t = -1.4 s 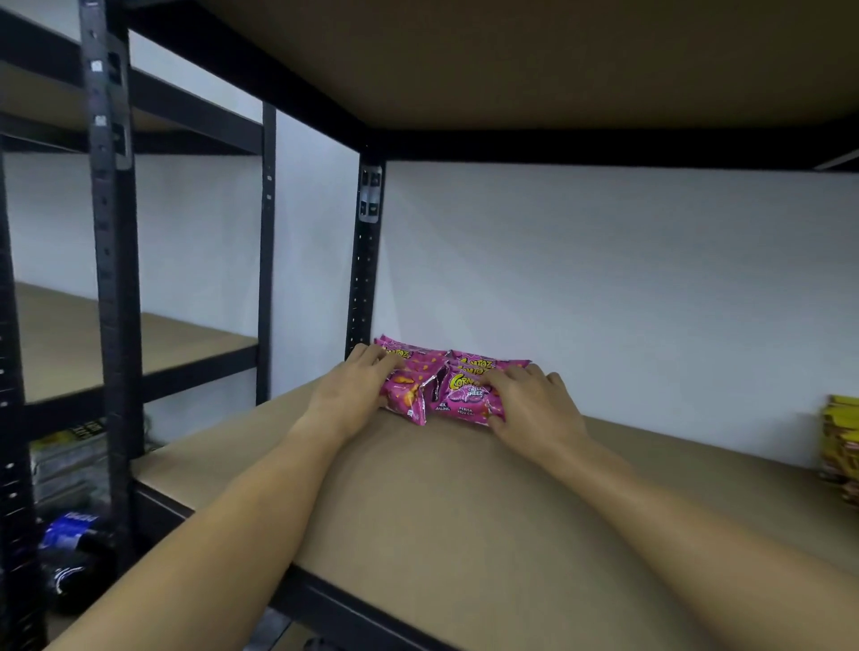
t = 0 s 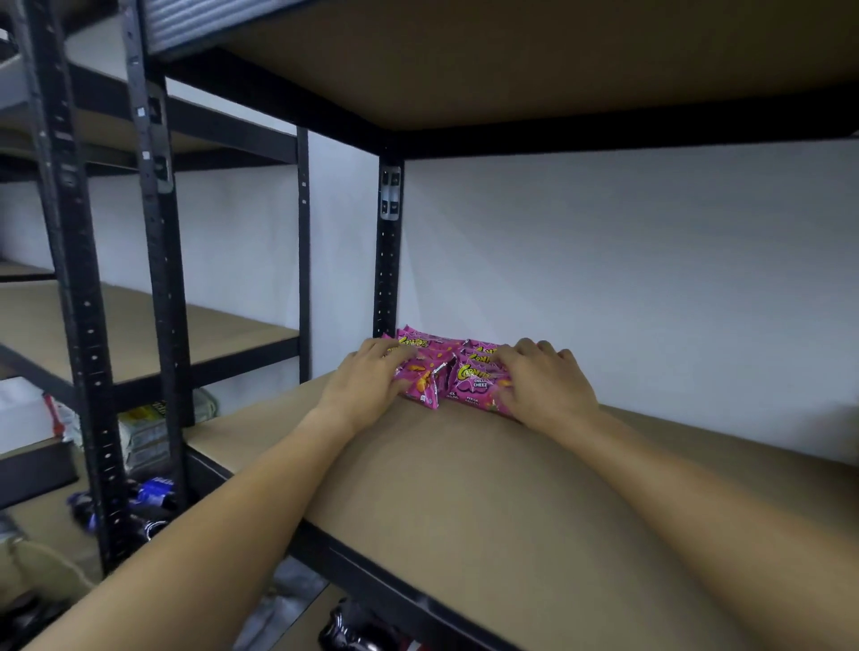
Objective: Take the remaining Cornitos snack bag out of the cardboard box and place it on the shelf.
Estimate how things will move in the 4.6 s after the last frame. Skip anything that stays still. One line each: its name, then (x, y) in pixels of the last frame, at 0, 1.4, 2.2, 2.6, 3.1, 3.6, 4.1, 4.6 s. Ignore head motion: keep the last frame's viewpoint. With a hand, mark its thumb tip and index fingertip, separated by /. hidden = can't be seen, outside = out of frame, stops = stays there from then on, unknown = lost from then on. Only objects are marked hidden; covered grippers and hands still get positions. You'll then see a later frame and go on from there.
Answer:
pink Corntoz snack bag: hidden hidden hidden hidden outside outside (290, 489) (419, 463)
pink Corntoz snack bag: hidden hidden hidden hidden outside outside (501, 454) (524, 483)
left hand: (408, 377)/(413, 347) outside outside outside outside outside (337, 431)/(346, 408) (433, 458)/(428, 440)
right hand: (497, 381)/(497, 353) outside outside outside outside outside (538, 425)/(513, 392) (577, 484)/(545, 476)

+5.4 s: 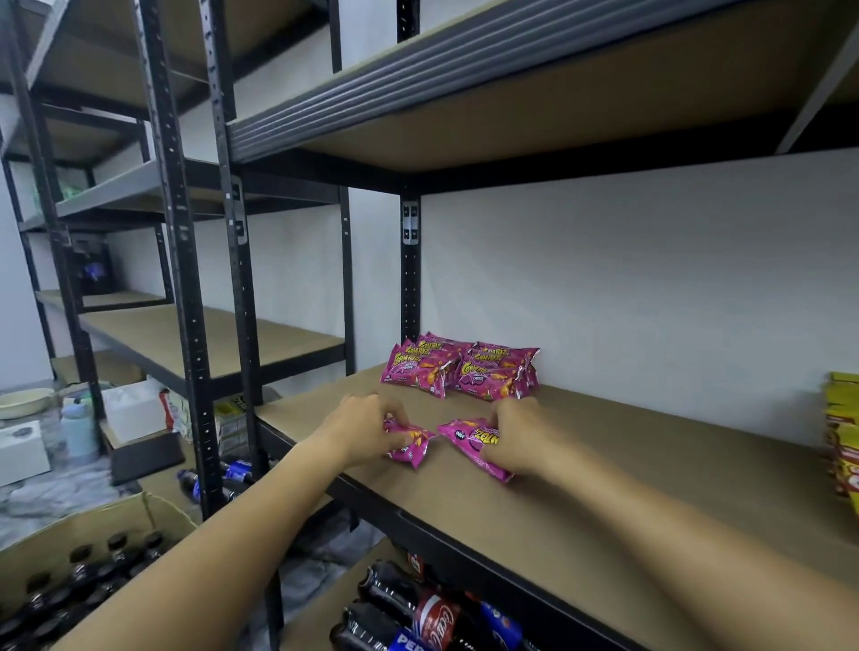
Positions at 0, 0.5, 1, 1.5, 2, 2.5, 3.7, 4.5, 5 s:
pink Corntoz snack bag: (405, 442) (406, 437) (411, 409) (409, 408) (403, 381) (409, 369) (397, 377) stops
pink Corntoz snack bag: (478, 444) (482, 439) (468, 383) (464, 382) (464, 398) (463, 398) (464, 404) (471, 427) (474, 432)
left hand: (412, 436)/(406, 423) (417, 438)/(405, 413) (419, 416)/(409, 392) (419, 414)/(405, 386) (411, 391)/(396, 358) (420, 379)/(395, 348) (409, 402)/(389, 372) (400, 406)/(390, 372) (400, 408)/(391, 374)
right hand: (489, 445)/(496, 432) (500, 439)/(494, 427) (491, 389)/(480, 369) (481, 398)/(473, 372) (478, 400)/(476, 383) (477, 400)/(474, 385) (475, 414)/(489, 404) (456, 421)/(457, 402) (478, 435)/(451, 405)

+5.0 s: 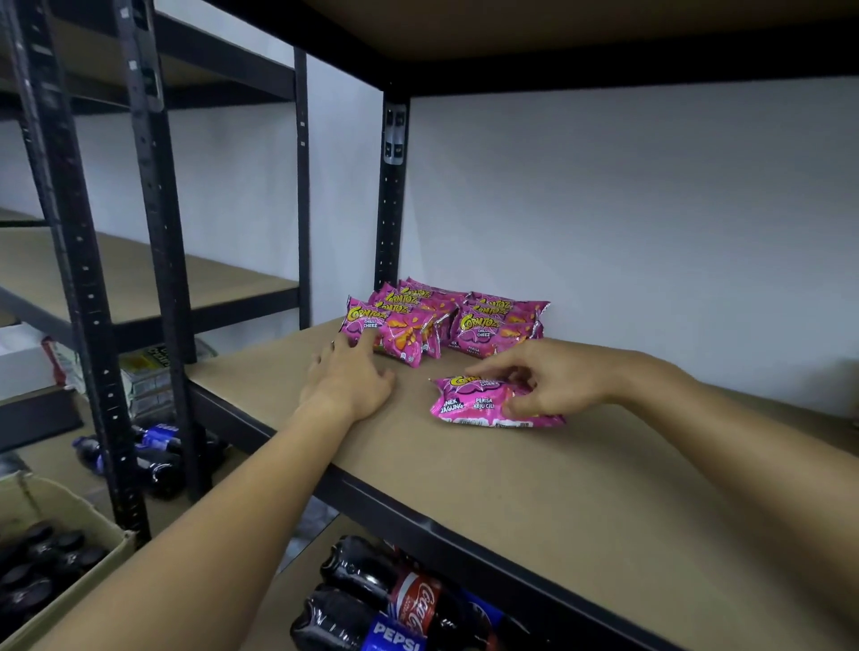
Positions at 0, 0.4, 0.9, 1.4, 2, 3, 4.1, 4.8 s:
pink Corntoz snack bag: (494, 403) (478, 339) (469, 336) (467, 336) (467, 333) hidden hidden hidden
left hand: (389, 369)/(375, 326) (387, 366)/(376, 325) (387, 364)/(377, 325) (386, 363)/(377, 323) (389, 354)/(379, 319) outside outside outside
right hand: (500, 406)/(462, 368) (495, 357)/(476, 320) (488, 367)/(476, 329) (484, 368)/(475, 344) (473, 354)/(463, 331) outside outside outside

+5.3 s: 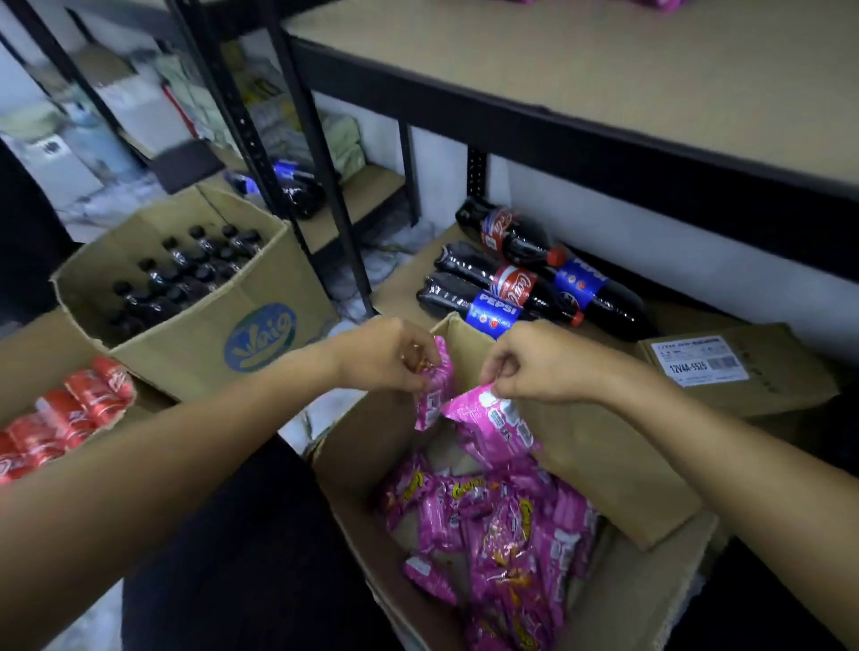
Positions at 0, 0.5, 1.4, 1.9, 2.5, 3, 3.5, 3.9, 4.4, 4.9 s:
pink Corntoz snack bag: (432, 384) (292, 33) outside outside outside outside outside outside outside outside
pink Corntoz snack bag: (491, 425) (442, 83) (637, 8) (593, 54) (649, 46) outside outside outside outside outside
left hand: (428, 386)/(434, 369) outside/(333, 10) outside outside outside outside outside outside outside (533, 17)/outside
right hand: (498, 387)/(483, 387) outside outside (603, 39)/outside (661, 31)/outside outside outside (602, 2)/outside outside (759, 13)/outside

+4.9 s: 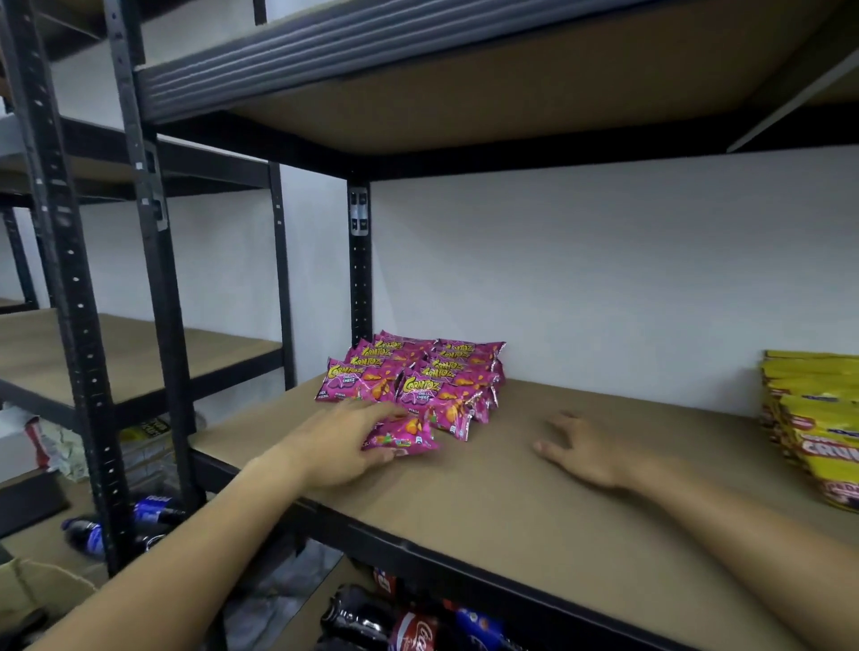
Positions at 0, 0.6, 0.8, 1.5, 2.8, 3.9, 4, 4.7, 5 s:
pink Corntoz snack bag: (399, 430) (570, 366) (572, 367) (573, 382) (560, 378) (542, 379) stops
left hand: (397, 450)/(409, 403) (565, 381)/(575, 340) (559, 371)/(576, 339) (573, 385)/(568, 358) (549, 375)/(558, 344) (293, 591)/(311, 566) (299, 647)/(314, 628) outside outside
right hand: (535, 441)/(546, 413) (600, 433)/(619, 411) (601, 432)/(617, 409) (601, 433)/(618, 410) (603, 431)/(615, 411) outside/(302, 621) outside outside outside

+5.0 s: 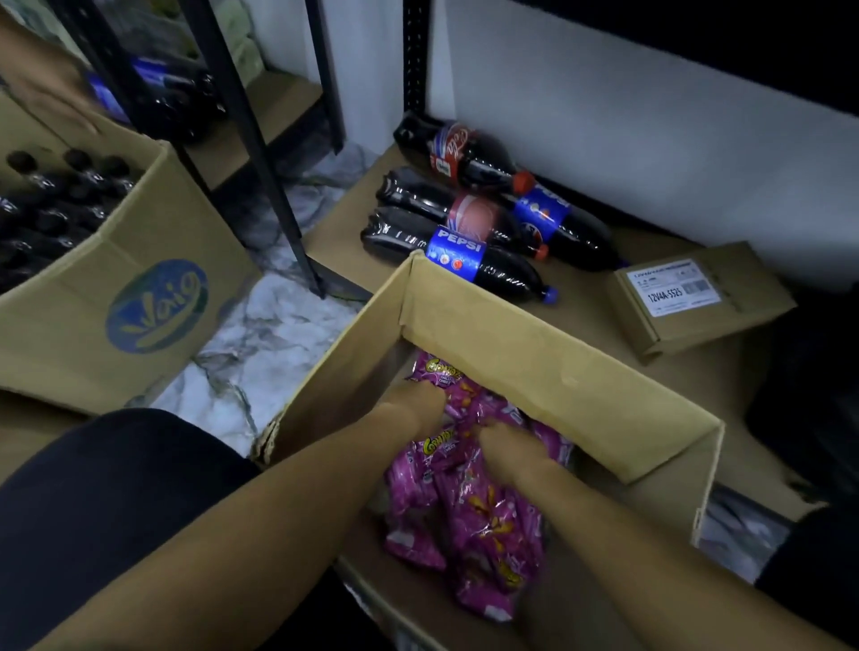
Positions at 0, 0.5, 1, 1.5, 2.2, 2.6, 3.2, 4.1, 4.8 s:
pink Corntoz snack bag: (436, 447) (443, 452) (435, 440) (444, 379) outside outside outside outside outside
pink Corntoz snack bag: (470, 481) (469, 493) (476, 479) (522, 422) hidden outside outside outside outside
left hand: (447, 419)/(432, 415) (428, 452)/(440, 437) (415, 432)/(453, 418) (433, 367)/(454, 344) outside outside outside outside outside
right hand: (493, 453)/(475, 437) (502, 457)/(478, 421) (495, 461)/(497, 455) (526, 401)/(516, 373) unknown

